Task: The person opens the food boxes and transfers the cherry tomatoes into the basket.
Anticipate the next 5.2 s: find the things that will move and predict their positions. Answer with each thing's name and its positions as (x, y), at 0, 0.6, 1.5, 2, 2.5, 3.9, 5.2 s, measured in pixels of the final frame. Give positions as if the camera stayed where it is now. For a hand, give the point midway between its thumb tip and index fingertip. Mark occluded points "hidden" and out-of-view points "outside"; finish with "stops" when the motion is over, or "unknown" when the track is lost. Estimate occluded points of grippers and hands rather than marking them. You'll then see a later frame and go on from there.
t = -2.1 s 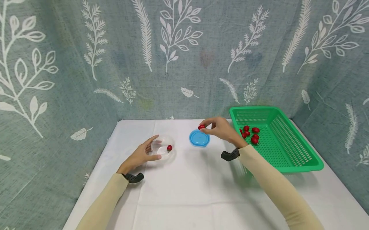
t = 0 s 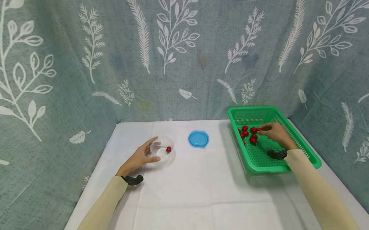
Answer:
red cherry tomato: (259, 130) (261, 139) stops
right hand: (250, 130) (253, 130) (222, 124) (200, 129) (181, 137) (158, 151) (160, 154)

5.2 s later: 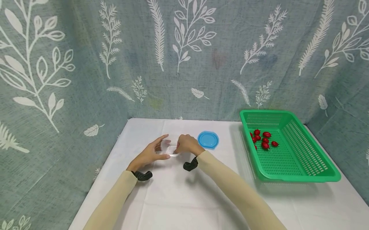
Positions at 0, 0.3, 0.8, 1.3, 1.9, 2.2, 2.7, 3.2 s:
red cherry tomato: hidden (176, 143) (180, 139) (186, 135) (206, 128) (217, 126) (239, 127) (259, 133)
right hand: (169, 152) (167, 145) (170, 141) (177, 136) (196, 130) (207, 129) (228, 128) (249, 133)

